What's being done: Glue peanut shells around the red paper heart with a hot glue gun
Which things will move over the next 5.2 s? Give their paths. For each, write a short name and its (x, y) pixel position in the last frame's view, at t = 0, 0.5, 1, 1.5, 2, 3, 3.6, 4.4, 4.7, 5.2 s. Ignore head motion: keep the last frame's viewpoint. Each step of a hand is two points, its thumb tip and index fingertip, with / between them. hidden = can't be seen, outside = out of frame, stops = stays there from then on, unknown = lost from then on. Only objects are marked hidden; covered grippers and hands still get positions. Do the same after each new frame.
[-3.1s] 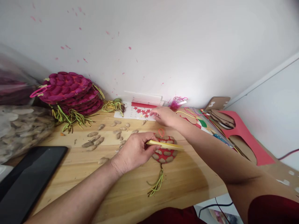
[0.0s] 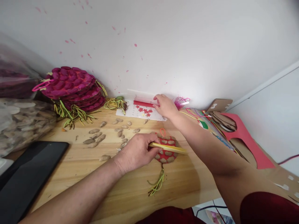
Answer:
folded red paper strip: (147, 105) (148, 99) (148, 95) (145, 104) stops
right hand: (154, 106)/(153, 101) (158, 103)/(157, 104) (160, 98)/(158, 100) (154, 106)/(150, 106) (150, 111)/(147, 110) (151, 112)/(150, 112) (152, 112)/(149, 111) (153, 118)/(150, 116) (151, 118)/(151, 119) (152, 115)/(152, 118)

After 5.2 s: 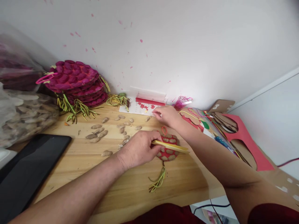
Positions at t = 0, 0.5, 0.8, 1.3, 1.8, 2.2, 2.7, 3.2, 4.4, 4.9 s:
yellow-green yarn bundle: (118, 100) (118, 100) (118, 100) (118, 100) (118, 100) (118, 100) (118, 100) (118, 100) (116, 100) (115, 88)
right hand: (155, 113)/(154, 116) (155, 113)/(157, 114) (159, 112)/(161, 112) (159, 111)/(160, 113) (147, 107)/(143, 109) (146, 108)/(142, 108) (143, 111)/(142, 109) (145, 105)/(144, 104) (120, 103)/(123, 98) (119, 84)/(120, 86)

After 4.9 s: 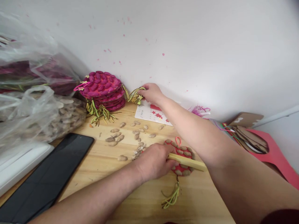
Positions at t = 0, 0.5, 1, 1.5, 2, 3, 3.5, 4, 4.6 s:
folded red paper strip: (156, 108) (160, 109) (173, 95) (158, 116) (153, 121) (154, 122) stops
yellow-green yarn bundle: (135, 96) (135, 107) stops
left hand: (175, 162)/(180, 158) (175, 163)/(177, 160) (181, 161)/(181, 156) (170, 126)/(163, 119) (159, 116)/(155, 118) stops
right hand: (137, 91)/(137, 94) (163, 108)/(161, 106) (176, 98)/(173, 99) (165, 123)/(163, 124) (183, 120)/(180, 118) (180, 126)/(177, 124) (180, 121)/(178, 116) (178, 117)/(175, 115) (163, 120)/(161, 117)

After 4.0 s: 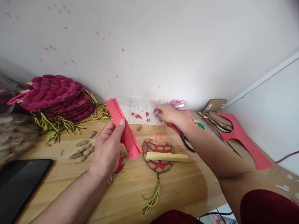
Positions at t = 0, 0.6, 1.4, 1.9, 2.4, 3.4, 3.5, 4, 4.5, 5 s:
right hand: (156, 114)/(154, 112) (142, 119)/(140, 116) (146, 116)/(141, 116) (138, 113)/(135, 110) (139, 110)/(139, 109) (144, 106)/(143, 105) (148, 109)/(147, 108) (146, 110)/(146, 110) (148, 110)/(146, 110) (152, 107)/(150, 108)

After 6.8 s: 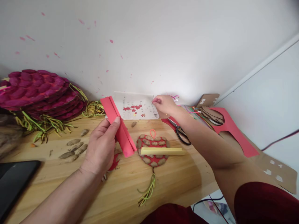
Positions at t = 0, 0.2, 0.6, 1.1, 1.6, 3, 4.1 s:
folded red paper strip: (119, 126) (120, 127) (118, 125) (118, 126) (119, 126) (123, 129) (146, 160)
left hand: (123, 117)/(122, 119) (125, 118)/(123, 118) (124, 117)/(121, 118) (123, 117)/(122, 117) (123, 117)/(122, 117) (130, 120)/(129, 118) (157, 154)/(161, 149)
right hand: (155, 103)/(151, 103) (156, 106)/(156, 108) (152, 115)/(146, 114) (149, 115)/(144, 115) (151, 115)/(144, 116) (163, 115)/(157, 115) (161, 109)/(161, 112)

